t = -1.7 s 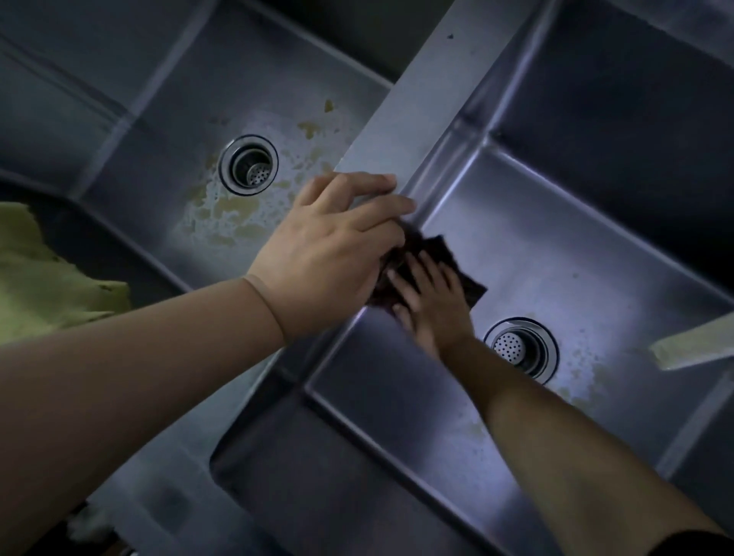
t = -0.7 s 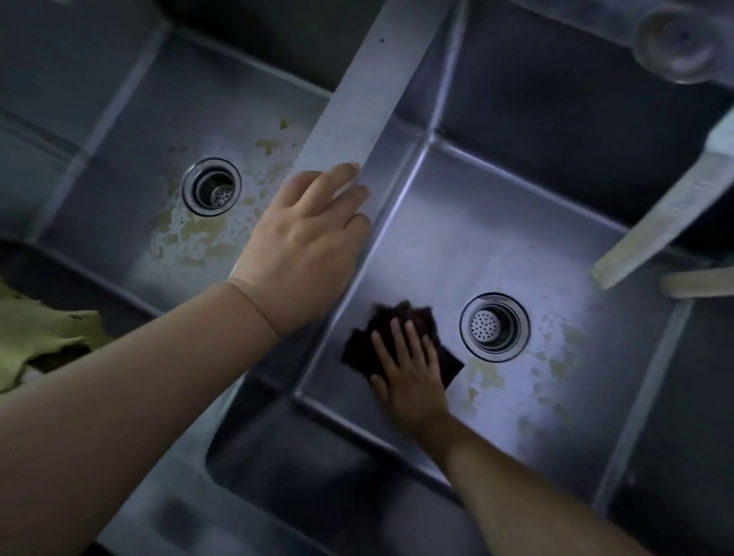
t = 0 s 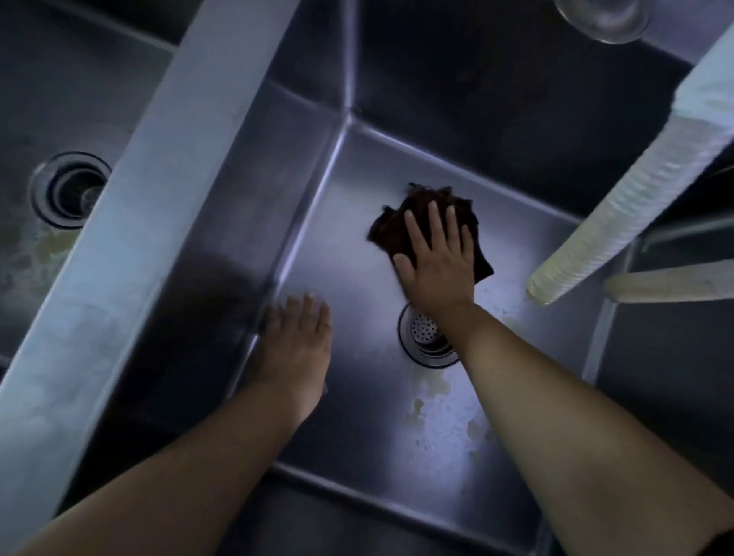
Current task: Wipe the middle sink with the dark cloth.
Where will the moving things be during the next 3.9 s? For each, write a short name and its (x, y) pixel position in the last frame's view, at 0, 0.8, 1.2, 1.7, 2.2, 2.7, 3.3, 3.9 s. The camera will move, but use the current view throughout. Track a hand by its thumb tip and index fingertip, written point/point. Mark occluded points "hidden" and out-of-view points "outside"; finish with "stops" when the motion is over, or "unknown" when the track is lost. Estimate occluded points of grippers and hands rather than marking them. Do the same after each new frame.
dark brown cloth: (431, 233) (482, 256) (376, 165) (546, 243) (512, 342) (488, 372) (560, 270) (534, 373)
left hand: (322, 373)/(319, 295) (318, 356)/(316, 305) (306, 357)/(302, 336) (321, 390)/(319, 301) (325, 397)/(323, 306) (325, 397)/(322, 307) (325, 398)/(321, 306) (329, 402)/(325, 306)
right hand: (400, 254)/(413, 216) (446, 251)/(481, 228) (340, 184)/(354, 147) (524, 256)/(546, 225) (479, 358)/(492, 320) (456, 395)/(463, 350) (528, 276)/(551, 242) (495, 381)/(515, 343)

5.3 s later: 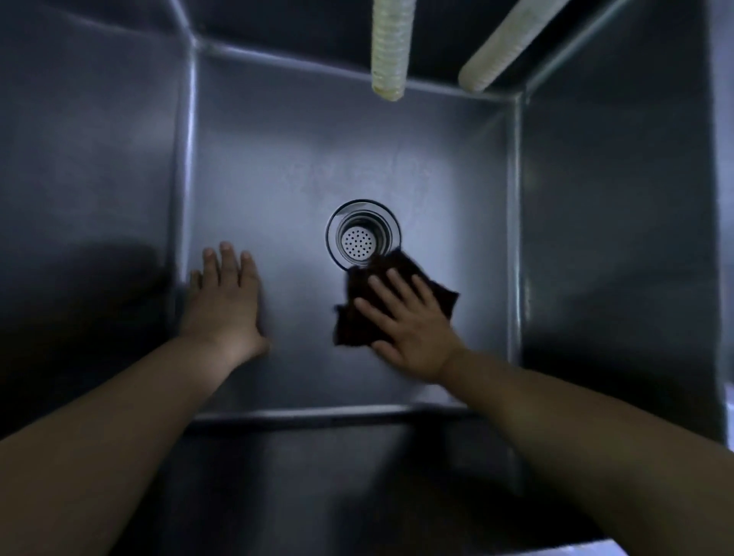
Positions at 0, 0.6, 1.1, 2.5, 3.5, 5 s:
dark brown cloth: (392, 302) (339, 342) (297, 369) (366, 370) (485, 169) (436, 287)
left hand: (272, 338)/(244, 249) (203, 282)/(200, 252) (205, 276)/(209, 237) (355, 413)/(383, 391) (512, 198)/(511, 148) (450, 329)/(465, 286)
right hand: (375, 338)/(364, 298) (327, 384)/(302, 350) (307, 414)/(270, 398) (632, 388)/(630, 389) (642, 380)/(642, 400) (658, 374)/(643, 400)

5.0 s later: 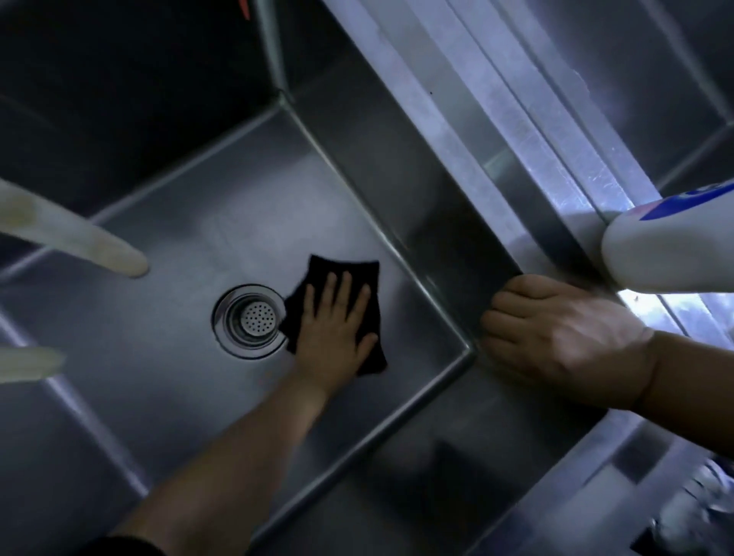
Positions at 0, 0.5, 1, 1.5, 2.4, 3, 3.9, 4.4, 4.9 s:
dark brown cloth: (335, 312) (300, 256) (151, 324) (256, 352) (246, 348) (240, 343) (230, 346) (234, 345) (217, 354)
left hand: (369, 337)/(359, 291) (339, 273)/(325, 226) (193, 312)/(149, 286) (292, 334)/(250, 317) (301, 330)/(253, 324) (276, 334)/(266, 315) (276, 339)/(260, 326) (288, 324)/(259, 305) (263, 347)/(254, 329)
right hand: (483, 337)/(499, 348) (371, 354)/(370, 358) (369, 361)/(372, 361) (351, 369)/(352, 363) (357, 361)/(351, 354) (298, 314)/(255, 300) (287, 322)/(266, 304) (292, 319)/(266, 304) (284, 320)/(261, 306)

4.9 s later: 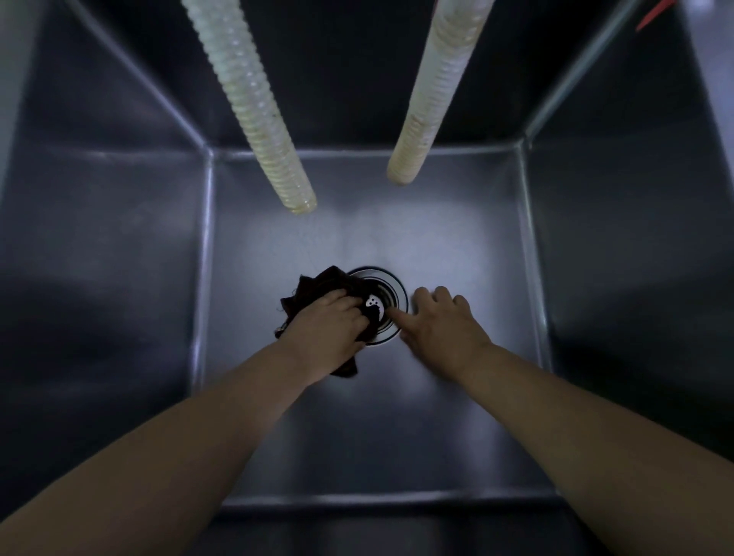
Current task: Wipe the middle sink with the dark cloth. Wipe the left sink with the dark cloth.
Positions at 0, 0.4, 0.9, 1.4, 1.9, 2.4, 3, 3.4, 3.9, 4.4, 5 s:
dark brown cloth: (327, 315) (301, 364) (332, 238) (434, 345) (384, 399) (291, 284) (279, 418) (398, 357) (444, 366) (278, 535) hidden
left hand: (368, 336)/(367, 316) (337, 389)/(333, 352) (370, 244)/(352, 207) (457, 385)/(468, 338) (239, 452)/(256, 387) (100, 409)/(117, 390) (115, 410)/(97, 423) (111, 419)/(78, 440) (112, 425)/(60, 449) outside unknown
right hand: (400, 326)/(387, 300) (401, 325)/(385, 297) (462, 288)/(457, 259) (497, 292)/(493, 277) (375, 445)/(388, 393) (254, 332)/(265, 267) (274, 481)/(244, 437) (376, 404)/(363, 357) (456, 393)/(432, 349) (262, 535)/(246, 449) unknown

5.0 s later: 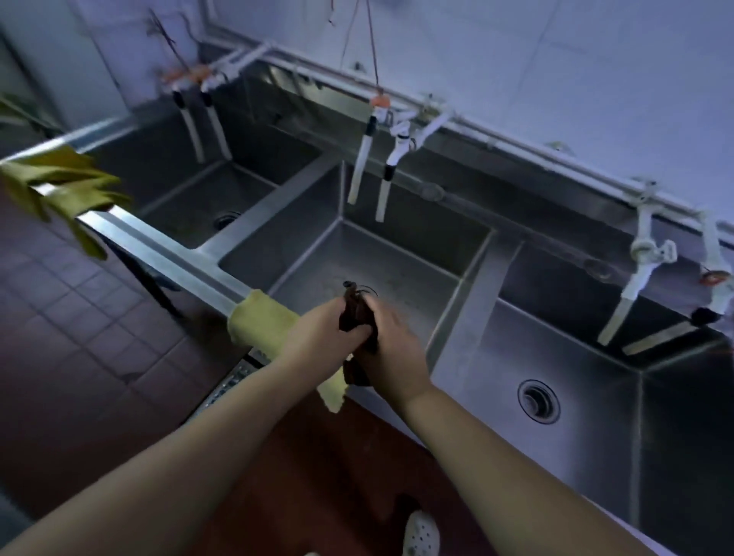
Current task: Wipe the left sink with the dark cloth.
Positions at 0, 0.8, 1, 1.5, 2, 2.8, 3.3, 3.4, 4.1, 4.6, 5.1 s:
dark brown cloth: (358, 330) (320, 248) (312, 251) (295, 282) (291, 287) (309, 284) (297, 294) (309, 281) (343, 242) (308, 316) (372, 316)
left hand: (369, 323)/(358, 323) (311, 244)/(321, 226) (299, 239)/(303, 226) (275, 262)/(278, 259) (268, 217)/(277, 216) (279, 213)/(283, 220) (279, 213)/(284, 218) (279, 212)/(284, 218) (280, 213)/(284, 218) (278, 216)/(282, 221) (296, 280)/(302, 283)
right hand: (354, 330)/(357, 293) (328, 248)/(320, 243) (327, 257)/(326, 253) (318, 284)/(319, 280) (296, 290)/(298, 293) (290, 284)/(297, 284) (282, 303)/(278, 286) (291, 289)/(289, 273) (329, 241)/(334, 229) (291, 325)/(292, 312) (356, 323)/(360, 307)

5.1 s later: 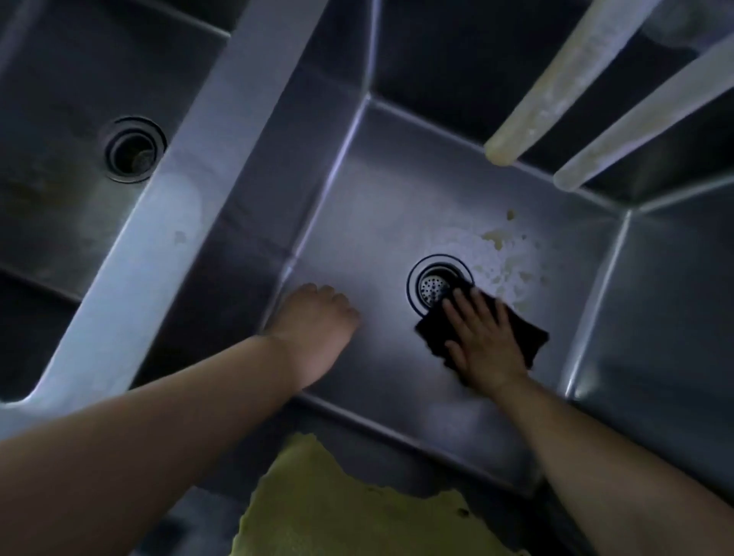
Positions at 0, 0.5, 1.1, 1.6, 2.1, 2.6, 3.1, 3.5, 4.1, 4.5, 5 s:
dark brown cloth: (479, 332) (474, 391) (457, 362) (477, 254) (422, 189) (549, 288) (412, 204) (402, 150) (512, 201) (562, 260) (489, 378)
left hand: (332, 325)/(343, 317) (331, 342)/(361, 302) (332, 347)/(364, 299) (339, 332)/(365, 297) (334, 338)/(363, 297) (334, 337)/(365, 295) (343, 316)/(367, 293) (339, 318)/(362, 304) (345, 333)/(365, 294) (340, 334)/(367, 294) (349, 355)/(372, 298)
right hand: (451, 348)/(449, 307) (442, 410)/(446, 368) (432, 377)/(432, 330) (448, 238)/(479, 213) (390, 187)/(404, 151) (523, 272)/(555, 249) (378, 195)/(405, 163) (376, 165)/(374, 126) (487, 202)/(500, 164) (536, 245)/(572, 223) (456, 386)/(475, 345)

